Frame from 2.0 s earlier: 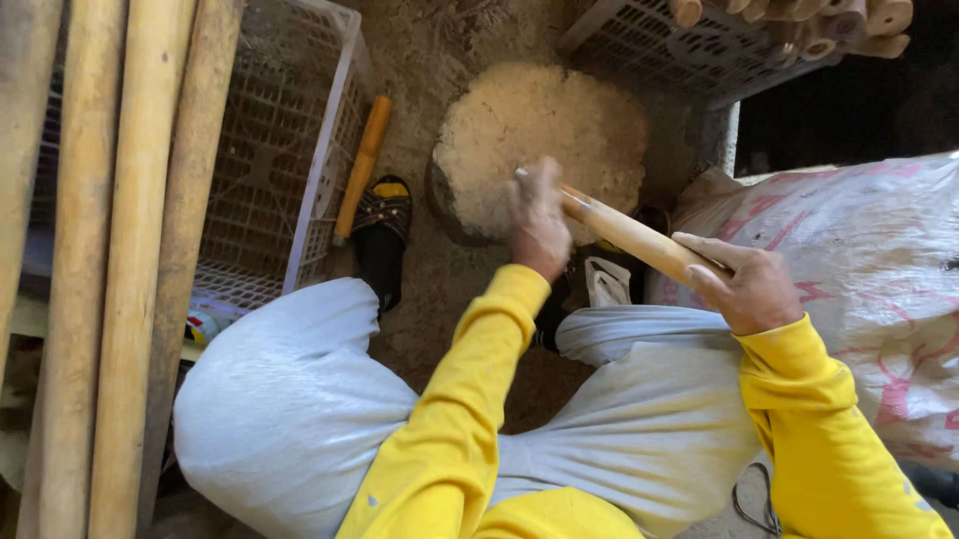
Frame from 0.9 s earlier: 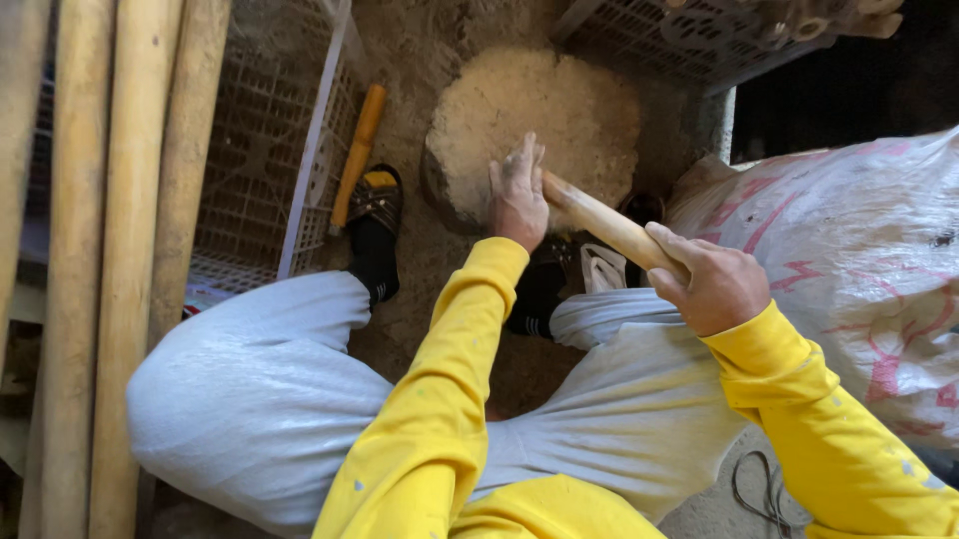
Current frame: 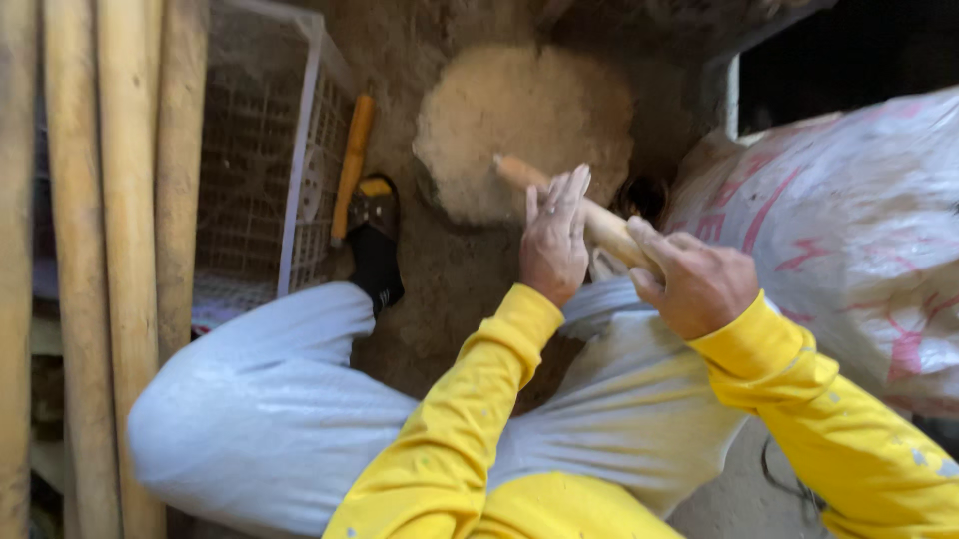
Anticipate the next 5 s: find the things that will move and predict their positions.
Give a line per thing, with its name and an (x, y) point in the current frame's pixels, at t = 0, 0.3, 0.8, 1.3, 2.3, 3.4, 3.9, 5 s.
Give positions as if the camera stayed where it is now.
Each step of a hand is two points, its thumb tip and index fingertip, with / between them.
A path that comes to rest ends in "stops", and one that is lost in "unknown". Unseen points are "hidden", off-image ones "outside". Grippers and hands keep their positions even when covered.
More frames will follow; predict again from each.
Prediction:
left hand: (557, 189)/(558, 147) (543, 178)/(540, 138) (556, 188)/(558, 147) (532, 175)/(532, 136) (541, 179)/(548, 149) (538, 176)/(539, 139) (555, 182)/(551, 143) (528, 149)/(527, 101)
right hand: (634, 274)/(631, 221) (637, 272)/(634, 219) (639, 273)/(635, 221) (644, 264)/(641, 214) (647, 260)/(646, 214) (651, 258)/(651, 215) stops

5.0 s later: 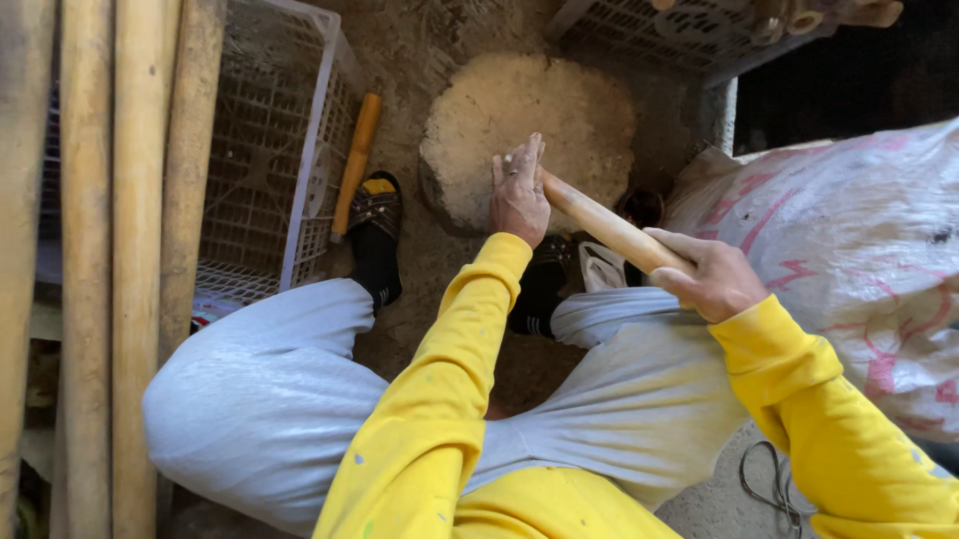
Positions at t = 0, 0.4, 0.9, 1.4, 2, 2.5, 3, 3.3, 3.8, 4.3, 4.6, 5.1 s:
left hand: (536, 158)/(538, 112) (571, 192)/(582, 148) (560, 190)/(563, 153) (554, 190)/(558, 149) (552, 185)/(557, 148) (564, 191)/(569, 153) (553, 169)/(550, 134) (640, 255)/(661, 215) (627, 264)/(644, 226) (651, 270)/(672, 229) (638, 270)/(649, 231) (633, 289)/(648, 250)
right hand: (653, 274)/(647, 228) (645, 285)/(635, 224) (646, 280)/(642, 226) (641, 281)/(637, 225) (639, 279)/(641, 229) (656, 253)/(651, 216) (737, 216)/(684, 182) (750, 238)/(683, 183) (742, 236)/(672, 200) (743, 238)/(669, 204) (749, 239)/(675, 198) (736, 272)/(693, 183)

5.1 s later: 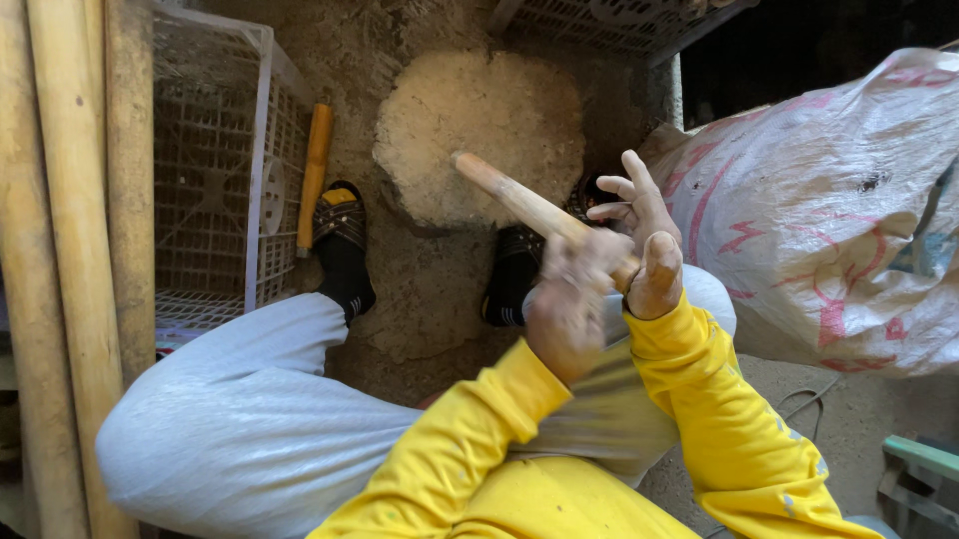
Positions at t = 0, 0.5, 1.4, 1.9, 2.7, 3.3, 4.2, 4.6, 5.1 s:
pale wooden handle with metal tip: (548, 219) (546, 220) (540, 226) (533, 224) (526, 226) (529, 228) stops
left hand: (585, 265)/(593, 226) (583, 277)/(591, 241) (576, 268)/(583, 224) (571, 274)/(574, 234) (560, 275)/(561, 227) (544, 247)/(547, 204) (520, 225)/(526, 179) (516, 213)/(520, 176) (503, 191)/(498, 155)
right hand: (673, 236)/(631, 158) (672, 241)/(639, 152) (661, 256)/(643, 149) (646, 265)/(638, 148) (639, 267)/(636, 150) (635, 266)/(639, 144) (584, 280)/(571, 228) (571, 277)/(562, 230) (574, 274)/(551, 239)

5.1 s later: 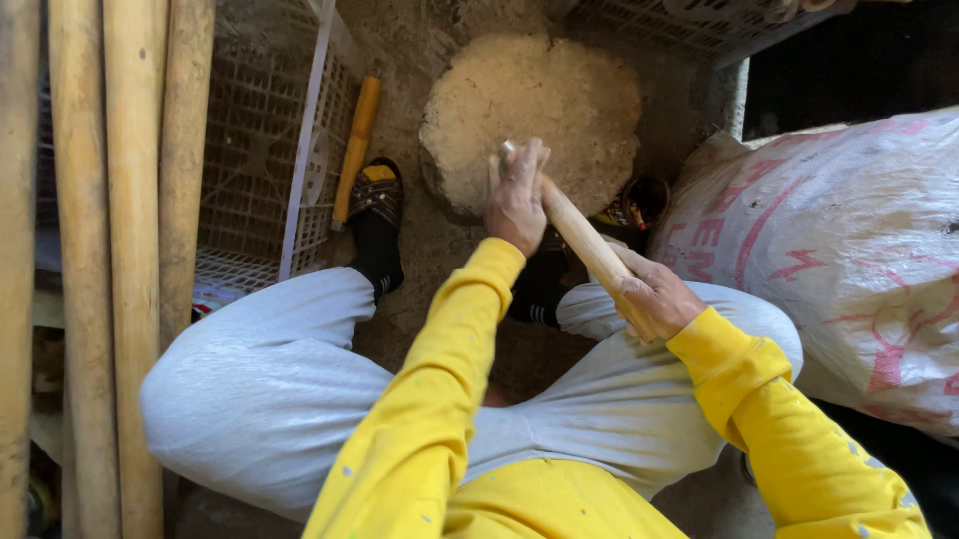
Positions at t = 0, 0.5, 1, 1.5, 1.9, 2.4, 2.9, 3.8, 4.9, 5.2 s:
left hand: (550, 188)/(550, 150) (533, 163)/(536, 115) (567, 198)/(576, 149) (549, 188)/(561, 153) (547, 195)/(563, 157) (557, 198)/(569, 159) (558, 196)/(568, 161) (566, 190)/(579, 151) (552, 174)/(558, 140) (547, 179)/(556, 147)
right hand: (615, 284)/(593, 244) (619, 288)/(598, 250) (618, 302)/(620, 231) (617, 301)/(621, 230) (616, 302)/(621, 232) (615, 299)/(619, 230) (615, 298)/(617, 232) (625, 302)/(625, 231) stops

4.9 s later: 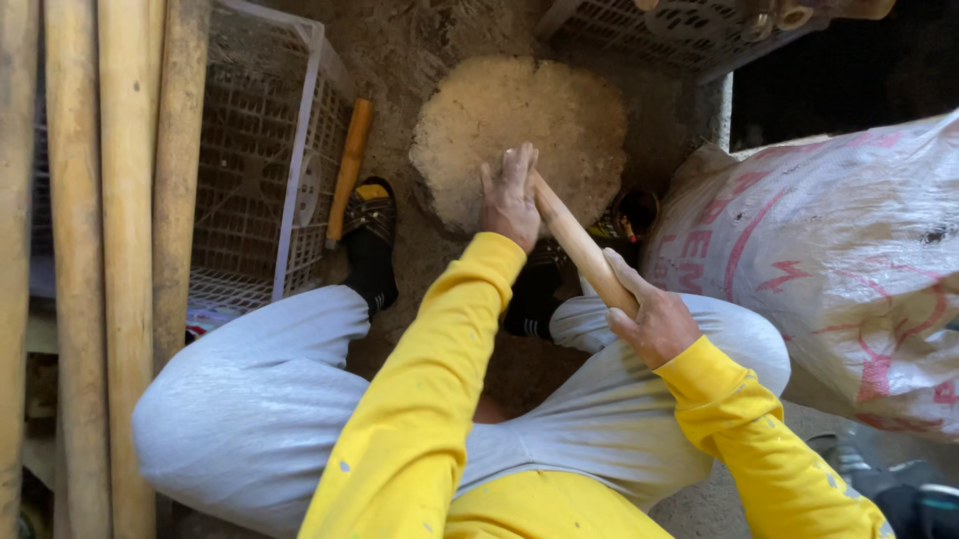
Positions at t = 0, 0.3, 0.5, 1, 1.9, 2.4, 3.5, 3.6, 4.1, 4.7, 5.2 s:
left hand: (540, 191)/(544, 159) (534, 196)/(543, 166) (540, 202)/(544, 167) (541, 202)/(546, 169) (548, 209)/(556, 166) (541, 202)/(552, 161) (534, 185)/(548, 148) (537, 193)/(549, 156) (542, 193)/(548, 154) (538, 191)/(546, 153) (535, 181)/(543, 140)
right hand: (610, 316)/(613, 246) (610, 315)/(611, 245) (610, 316)/(612, 248) (609, 316)/(610, 247) (608, 319)/(610, 247) (607, 321)/(607, 249) (605, 321)/(607, 251) (604, 321)/(606, 250) (602, 328)/(599, 260) (603, 329)/(598, 260) (605, 322)/(612, 273)

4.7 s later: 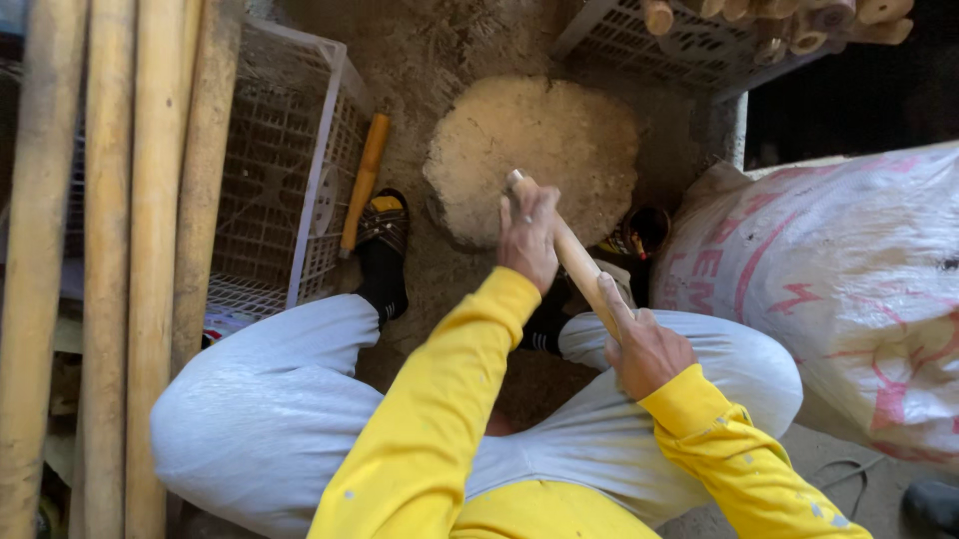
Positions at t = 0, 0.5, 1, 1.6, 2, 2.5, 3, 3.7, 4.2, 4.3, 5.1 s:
left hand: (548, 208)/(556, 171) (546, 198)/(554, 159) (555, 227)/(564, 192) (548, 228)/(562, 186) (552, 228)/(560, 190) (562, 250)/(571, 215) (554, 245)/(565, 214) (537, 199)/(545, 161) (547, 234)/(552, 199) (551, 252)/(561, 219) (551, 244)/(564, 205)

